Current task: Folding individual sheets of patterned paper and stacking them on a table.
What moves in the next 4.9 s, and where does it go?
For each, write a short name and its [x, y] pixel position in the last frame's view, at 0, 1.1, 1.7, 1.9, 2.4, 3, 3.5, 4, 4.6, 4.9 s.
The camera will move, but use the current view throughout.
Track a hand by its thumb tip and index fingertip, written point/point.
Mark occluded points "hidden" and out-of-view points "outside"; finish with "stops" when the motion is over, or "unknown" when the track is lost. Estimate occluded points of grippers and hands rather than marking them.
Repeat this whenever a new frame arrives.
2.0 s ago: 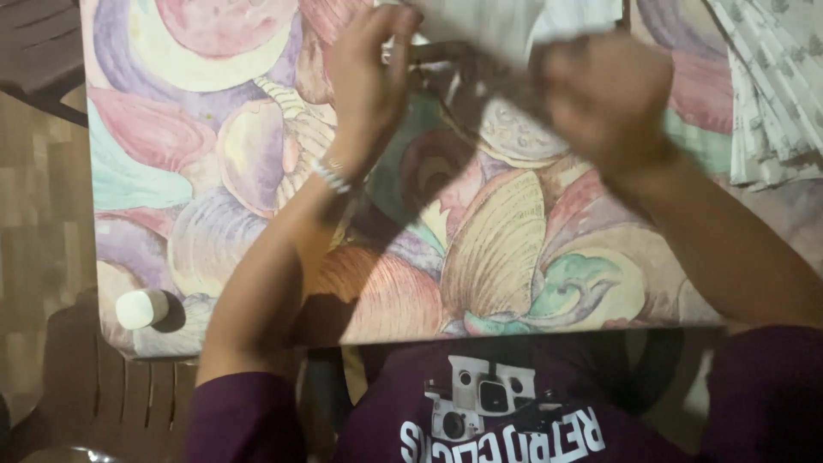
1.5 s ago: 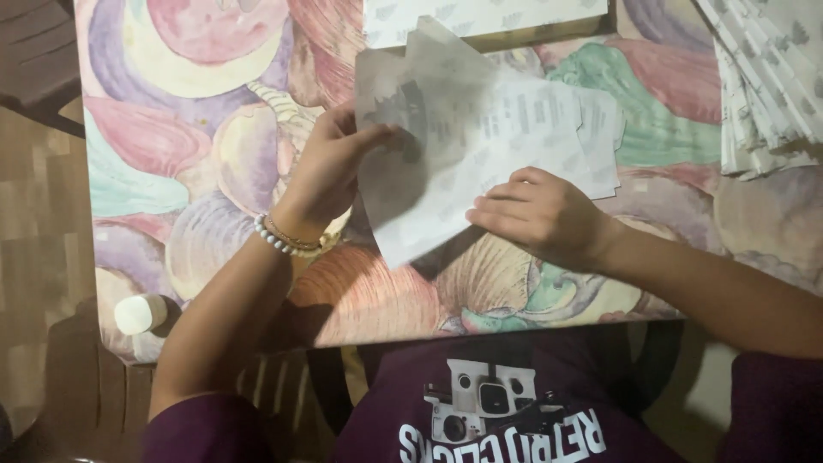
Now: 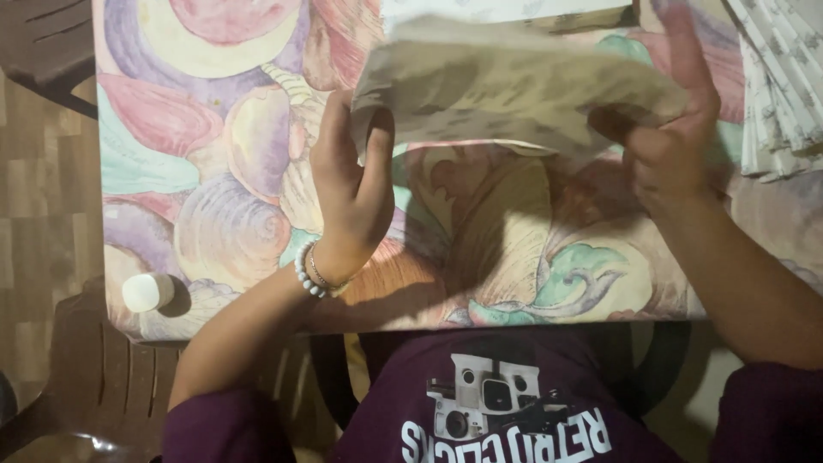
bunch of white patterned paper sheets: [508, 90] [497, 95] [492, 74] [494, 75] [487, 76] [476, 84] [480, 98] [490, 199] stops
left hand: [377, 116]/[388, 110] [365, 109]/[373, 93] [372, 107]/[371, 83] [370, 107]/[371, 83] [374, 110]/[377, 88] [371, 113]/[376, 96] [377, 121]/[386, 100] [393, 134]/[386, 95] [412, 115]/[415, 119] [407, 113]/[409, 122]
right hand: [592, 109]/[674, 10] [577, 94]/[642, 17] [552, 113]/[575, 69] [552, 113]/[569, 80] [614, 2]/outside [500, 14]/[511, 7] [512, 21]/[520, 23] [473, 125]/[472, 120] [475, 116]/[475, 111] [474, 114]/[474, 109]

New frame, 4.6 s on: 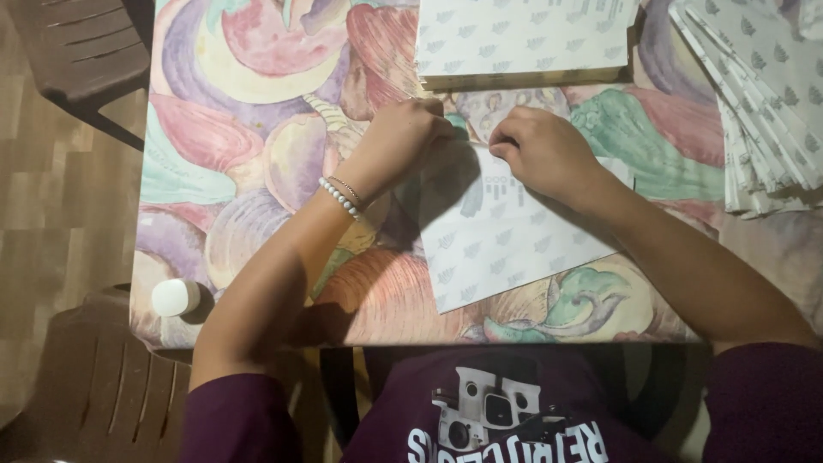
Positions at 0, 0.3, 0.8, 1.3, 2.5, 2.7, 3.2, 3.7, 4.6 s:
bunch of white patterned paper sheets: [514, 219] [514, 221] [519, 149] [516, 97] [510, 100] [514, 99] [511, 97] [504, 101] [496, 111]
left hand: [442, 145]/[445, 149] [438, 143]/[439, 151] [465, 142]/[448, 98] [407, 96]/[414, 81] [396, 117]/[403, 101] [402, 116]/[406, 97] [402, 114]/[403, 85] [400, 115]/[407, 101] [410, 129]/[421, 111]
right hand: [497, 150]/[496, 145] [497, 147]/[496, 143] [534, 98]/[532, 95] [606, 109]/[652, 8] [557, 124]/[576, 101] [558, 126]/[580, 104] [557, 125]/[576, 101] [524, 60]/[539, 30] [521, 53]/[520, 44]

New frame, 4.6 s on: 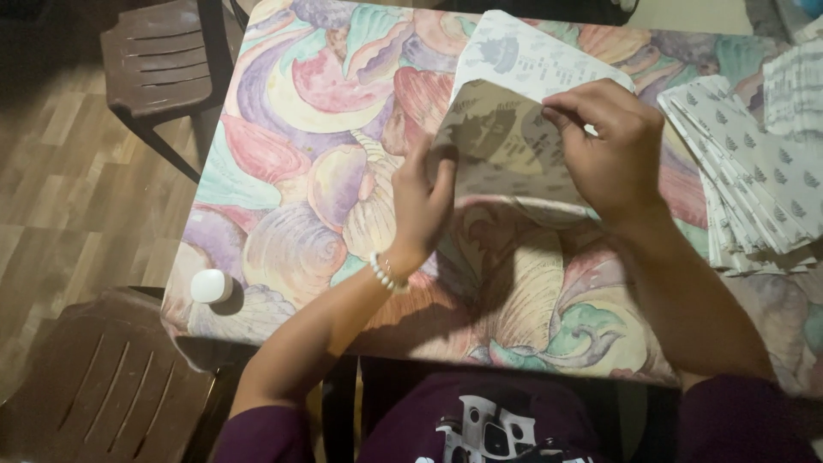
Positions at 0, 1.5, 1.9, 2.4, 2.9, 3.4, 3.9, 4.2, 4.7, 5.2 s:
bunch of white patterned paper sheets: [521, 152] [519, 234] [517, 236] [518, 240] stops
left hand: [448, 160]/[458, 147] [448, 170]/[449, 174] [457, 180]/[449, 187] [424, 182]/[427, 178] [469, 206]/[484, 177] [466, 215]/[477, 181] [467, 213]/[486, 180] [460, 209]/[480, 186] [475, 208]/[503, 185] [497, 214]/[514, 194]
right hand: [544, 109]/[545, 102] [512, 181]/[506, 184] [507, 185]/[503, 189] [498, 187]/[507, 194] [513, 190]/[506, 188] [579, 196]/[562, 190] [568, 206]/[531, 184] [571, 207]/[533, 188] [585, 206]/[582, 207] [585, 213]/[590, 218]

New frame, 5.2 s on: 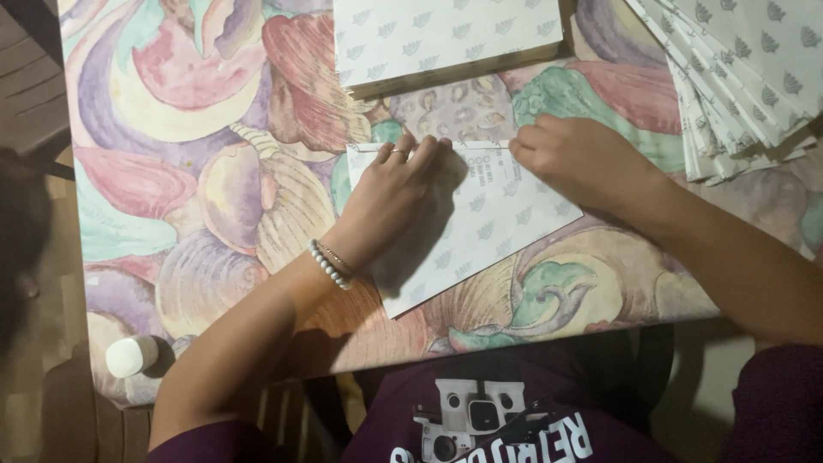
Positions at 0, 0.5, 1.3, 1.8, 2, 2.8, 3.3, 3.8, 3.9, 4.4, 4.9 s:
bunch of white patterned paper sheets: [460, 211] [461, 211] [459, 210] [459, 211] [458, 212] [462, 211] [520, 146] [521, 81] [525, 83] [509, 88] [529, 172]
left hand: [421, 189]/[436, 159] [418, 195]/[450, 162] [418, 198]/[452, 159] [431, 185]/[461, 152] [423, 188]/[444, 154] [458, 166]/[478, 131] [469, 114]/[469, 122] [433, 134]/[433, 122] [425, 133]/[428, 124] [420, 136]/[425, 120] [356, 158]/[364, 111]
right hand: [527, 156]/[535, 159] [548, 152]/[545, 154] [537, 156]/[517, 148] [562, 137]/[532, 127] [537, 150]/[503, 145] [586, 152]/[548, 149] [685, 94]/outside [526, 114]/[566, 57] [523, 122]/[573, 37] [495, 129]/[541, 69] [533, 138]/[460, 75]

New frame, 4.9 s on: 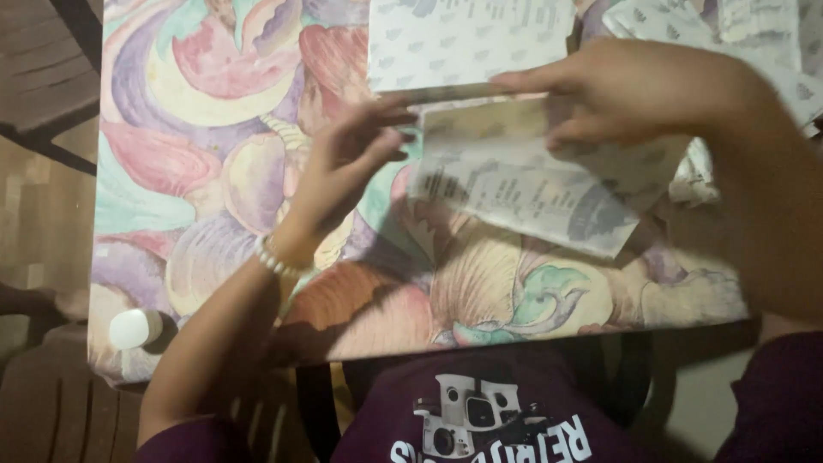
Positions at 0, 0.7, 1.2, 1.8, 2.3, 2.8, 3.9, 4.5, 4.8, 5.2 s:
bunch of white patterned paper sheets: [547, 174] [515, 172] [505, 157] [497, 123] [494, 128] [495, 135] [495, 161] [489, 166] stops
left hand: [403, 143]/[410, 104] [419, 163]/[424, 138] [376, 136]/[385, 127] [362, 130]/[372, 118] [370, 143]/[375, 127] [373, 159]/[378, 140] [419, 250]/[414, 212] [408, 246]/[415, 218] [404, 255]/[415, 221] [412, 255]/[410, 224]
right hand: [553, 143]/[492, 86] [518, 143]/[454, 122] [646, 77]/[653, 7] [551, 122]/[565, 67] [543, 123]/[556, 70] [547, 127]/[564, 69] [437, 249]/[437, 217] [456, 212]/[448, 205] [472, 207]/[463, 204] [489, 203]/[482, 194]

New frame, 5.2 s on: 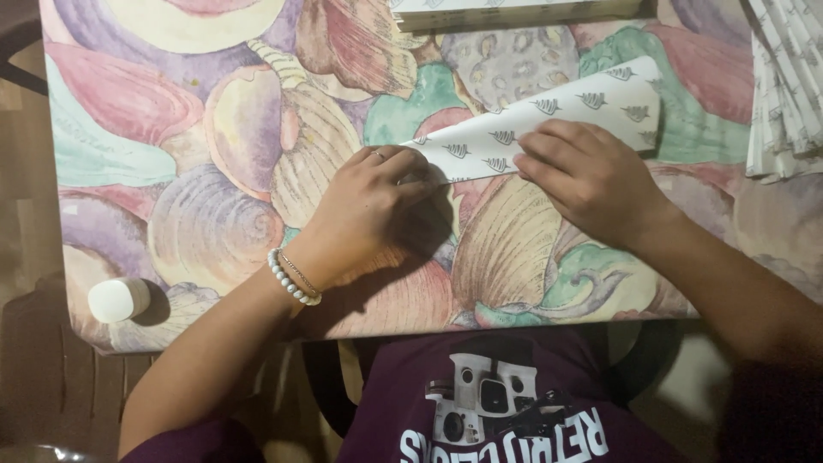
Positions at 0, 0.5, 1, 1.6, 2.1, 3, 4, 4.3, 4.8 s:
left hand: [431, 229]/[430, 193] [419, 234]/[434, 192] [448, 214]/[449, 175] [442, 187]/[445, 163] [435, 254]/[485, 169] [471, 195]/[475, 185] [481, 184]/[490, 164] [471, 193]/[488, 162] [466, 207]/[508, 177]
right hand: [526, 172]/[518, 158] [556, 176]/[541, 165] [573, 172]/[569, 162] [494, 139]/[488, 127] [609, 105]/[611, 113] [596, 164]/[583, 156] [536, 166]/[519, 112] [543, 121]/[533, 100] [583, 142]/[584, 142]

